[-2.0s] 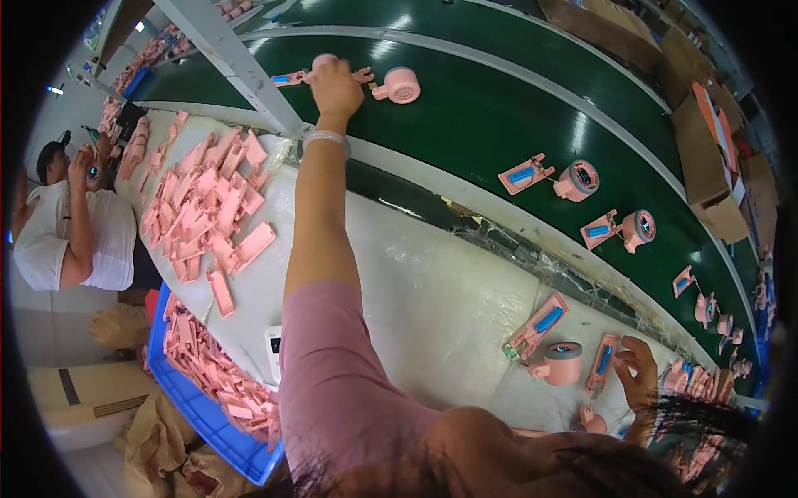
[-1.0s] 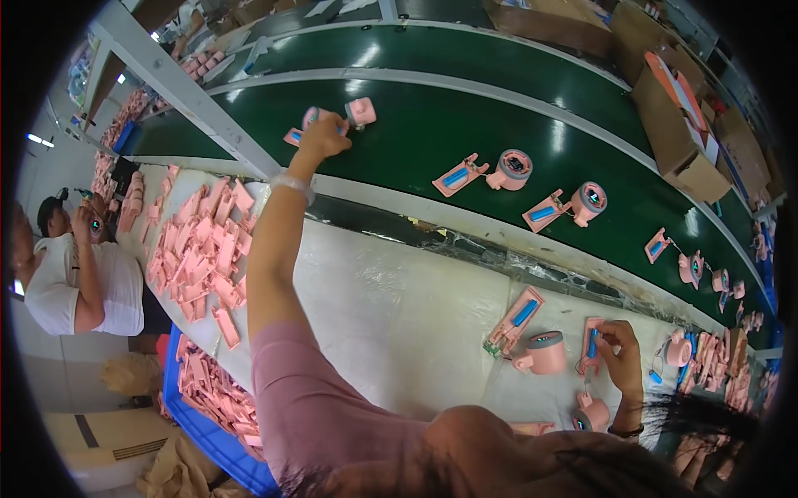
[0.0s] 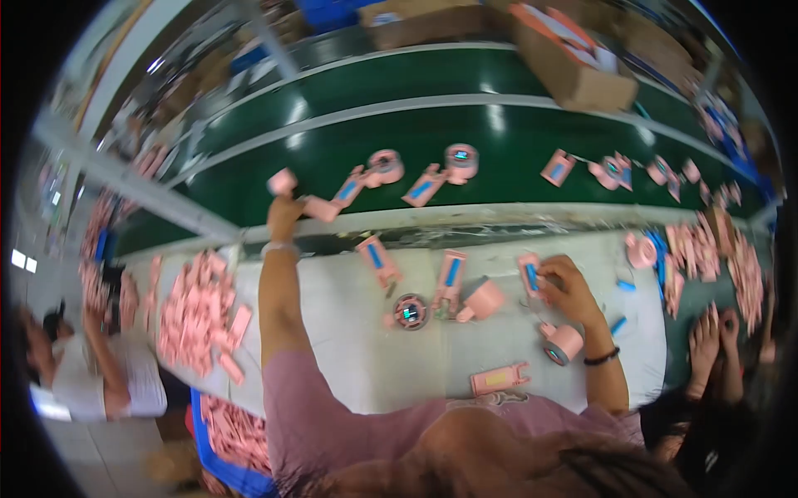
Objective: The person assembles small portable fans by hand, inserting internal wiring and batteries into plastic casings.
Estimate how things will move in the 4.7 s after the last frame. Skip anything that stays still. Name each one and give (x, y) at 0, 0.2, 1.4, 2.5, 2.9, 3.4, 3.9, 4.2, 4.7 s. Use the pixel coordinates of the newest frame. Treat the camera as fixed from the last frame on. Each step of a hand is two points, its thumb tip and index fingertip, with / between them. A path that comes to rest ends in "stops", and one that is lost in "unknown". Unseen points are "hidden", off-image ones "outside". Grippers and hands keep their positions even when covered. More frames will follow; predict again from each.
pink fan head with wired battery casing: (283, 183) (280, 177) (517, 424) (503, 378) stops
left hand: (283, 210)/(276, 216) (278, 177)/(281, 174) (462, 392)/(480, 346) (483, 357)/(493, 318) (483, 374)/(500, 327) (490, 371)/(503, 337) (495, 370)/(507, 337) (498, 366)/(506, 336) (499, 356)/(505, 335)
right hand: (536, 282)/(534, 271) (534, 280)/(532, 269) (497, 395)/(492, 386) (508, 351)/(510, 346) (510, 353)/(512, 349) stops

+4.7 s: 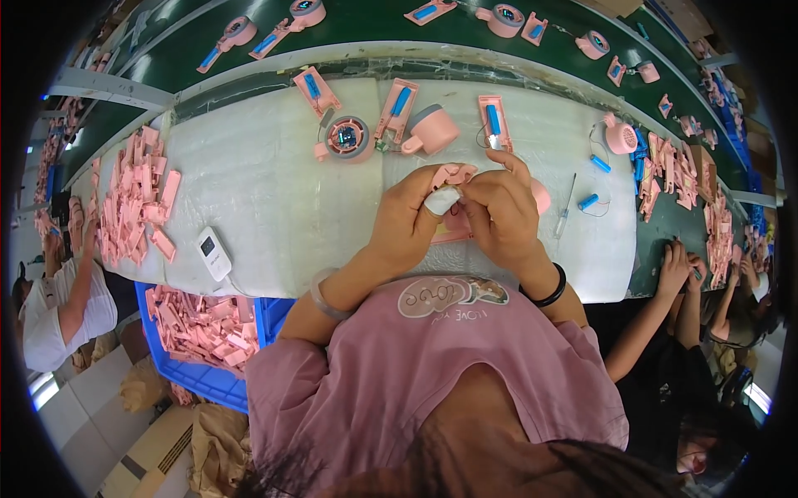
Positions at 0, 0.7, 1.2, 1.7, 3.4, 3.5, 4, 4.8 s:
pink fan head with wired battery casing: (454, 218) (427, 180) (389, 78) (325, 10) outside outside (276, 3) (233, 18)
pink fan head with wired battery casing: (307, 11) (307, 11) (307, 11) (307, 11) (235, 33) (243, 28) (233, 34) (227, 41)
left hand: (449, 192)/(459, 171) (434, 158)/(432, 147) (354, 98)/(360, 89) (304, 38)/(305, 45) (232, 57)/(228, 66) (238, 56)/(232, 63) (230, 58)/(222, 68) (217, 60)/(211, 72)
right hand: (465, 198)/(465, 189) (447, 171)/(460, 135) (426, 111)/(435, 60) (343, 34)/outside (304, 33)/(296, 26) (284, 29)/(284, 20) (272, 37)/(273, 23) (274, 21)/(260, 4)

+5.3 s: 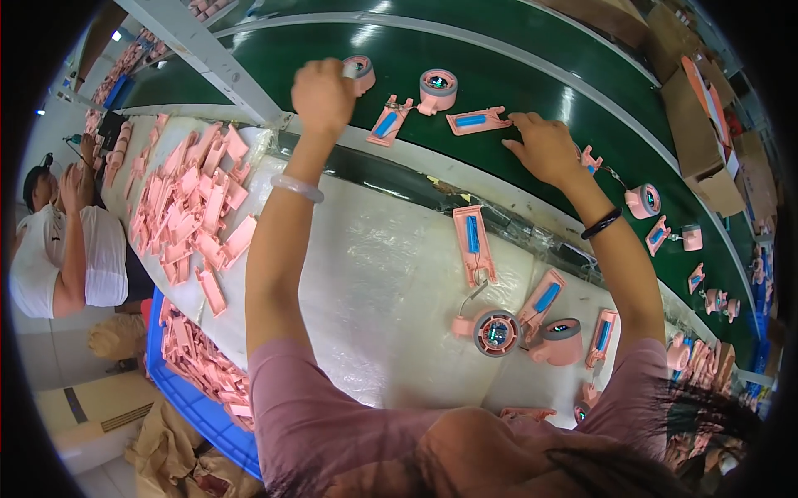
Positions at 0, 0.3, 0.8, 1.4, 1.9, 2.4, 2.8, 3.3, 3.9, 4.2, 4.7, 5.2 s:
pink fan head with wired battery casing: (436, 88) (436, 88) (436, 88) (436, 88) (436, 88) (436, 88) (436, 88) (355, 69) (360, 63) (351, 63) (349, 60) (341, 57)
pink fan head with wired battery casing: (359, 73) (349, 73) (339, 72) (331, 74) (319, 70) (309, 71) (304, 70) (285, 66) stops
pink fan head with wired battery casing: hidden hidden hidden hidden hidden (514, 123) (522, 133) (512, 131) (501, 129) (495, 128) (483, 125) (472, 122)
left hand: (346, 79)/(335, 74) (391, 109)/(370, 106) (326, 96)/(304, 98) (322, 99)/(308, 106) (318, 93)/(304, 102) (321, 91)/(302, 102) (324, 83)/(304, 94) (338, 84)/(321, 87) (339, 78)/(335, 86) (324, 76)/(319, 82) stops
right hand: (511, 140)/(512, 116) (506, 145)/(507, 120) (497, 143)/(495, 117) (483, 140)/(483, 120) (473, 134)/(473, 119) (468, 130)/(461, 120) (472, 133)/(466, 121) (470, 134)/(465, 123) (461, 138)/(452, 121) (451, 136)/(447, 126) (438, 137)/(432, 124) (428, 136)/(420, 122)

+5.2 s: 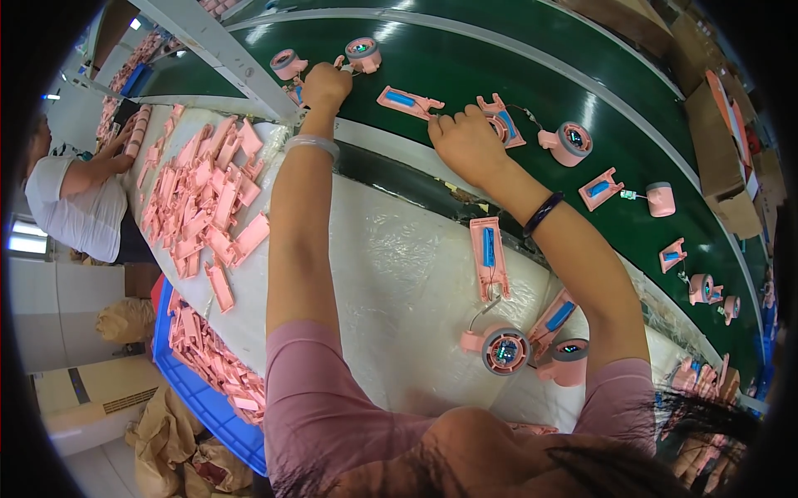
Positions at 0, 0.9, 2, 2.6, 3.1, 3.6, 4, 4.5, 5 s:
pink fan head with wired battery casing: (363, 54) (298, 71) stops
pink fan head with wired battery casing: (495, 127) (493, 115) (577, 348) (563, 426) (565, 454) (568, 455) (566, 454) (564, 451) (566, 458)
left hand: (343, 74)/(334, 76) (424, 148)/(436, 124) (575, 355)/(575, 337) (560, 408)/(584, 357) (560, 439)/(591, 409) (561, 443)/(592, 419) (557, 442)/(590, 424) (557, 437)/(585, 421) (567, 451)/(588, 420)
right hand: (450, 139)/(442, 125) (480, 138)/(472, 125) (617, 334)/(618, 314) (596, 424)/(603, 416) (585, 445)/(593, 450) stops

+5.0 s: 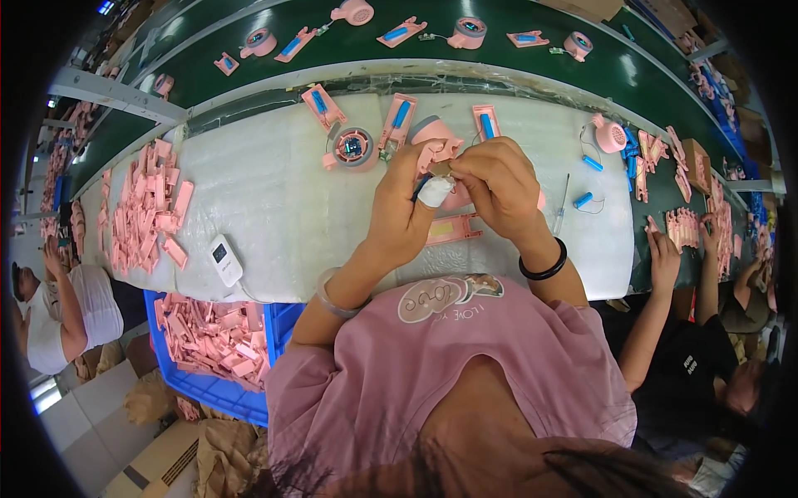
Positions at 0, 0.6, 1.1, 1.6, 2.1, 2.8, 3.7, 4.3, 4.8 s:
pink fan head with wired battery casing: (450, 190) (424, 207) (456, 155) (503, 139) (488, 141) (474, 127) (452, 80) (430, 66) (448, 63)
pink fan head with wired battery casing: (259, 42) (259, 42) (259, 42) (259, 42) (259, 42) (259, 42) (259, 42) (211, 43) (242, 20)
pink fan head with wired battery casing: (354, 11) (354, 11) (354, 11) (354, 11) (354, 11) (354, 11) (354, 11) (354, 11) (255, 12)
left hand: (437, 177)/(438, 144) (431, 180)/(431, 164) (398, 168)/(401, 138) (384, 134)/(389, 125) (388, 145)/(389, 128) (408, 160)/(413, 147) (215, 64)/(197, 61) (229, 55)/(212, 60) (260, 27)/(238, 33)
right hand: (459, 173)/(459, 164) (450, 186)/(451, 178) (437, 160)/(439, 121) (460, 157)/(490, 107) (450, 169)/(477, 116) (458, 167)/(486, 114) (509, 120)/(522, 87) (493, 113)/(507, 83) (503, 111)/(513, 84)

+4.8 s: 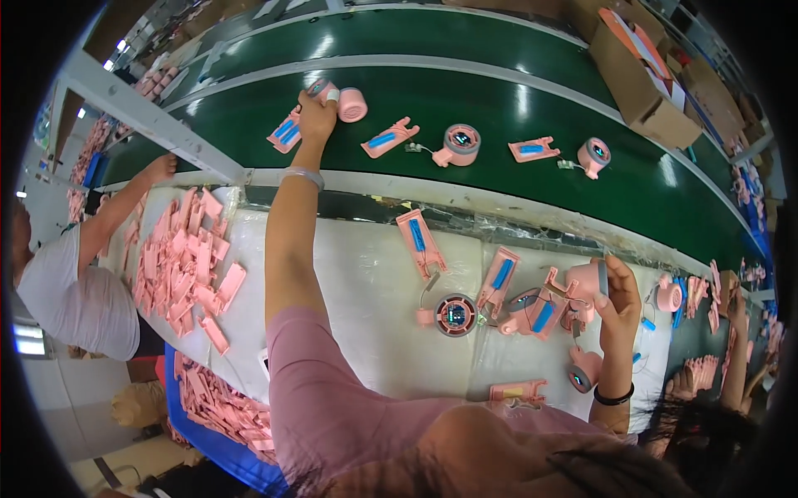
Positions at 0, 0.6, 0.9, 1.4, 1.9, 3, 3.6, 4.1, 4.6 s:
pink fan head with wired battery casing: (586, 281) (645, 219) (649, 217) (673, 203) stops
pink fan head with wired battery casing: (320, 92) (335, 135) (397, 236) (474, 394) (474, 394) (474, 394) hidden hidden hidden
pink fan head with wired battery casing: (352, 105) (347, 159) (392, 290) (451, 333) (502, 368) (502, 368) hidden hidden hidden
pink fan head with wired battery casing: (460, 144) (460, 144) (460, 144) (460, 144) (388, 132) (595, 384) (588, 427) (595, 425) (600, 439)
pink fan head with wired battery casing: (594, 154) (594, 154) (594, 154) (594, 154) (537, 160) (625, 341) stops
left hand: (332, 93)/(305, 91) (331, 135)/(326, 121) (372, 266)/(386, 213) (444, 323)/(471, 288) (355, 139)/(355, 123) (566, 342)/(574, 334) (544, 413)/(552, 374) (546, 406)/(566, 370) (580, 413)/(591, 360)
right hand: (597, 297)/(608, 257) (640, 214)/(639, 205) (633, 204)/(634, 195) (574, 152)/(587, 134) (546, 173)/(554, 149) (574, 371)/(590, 326) (589, 400)/(575, 397) (597, 388)/(585, 396) (567, 411)/(560, 404)

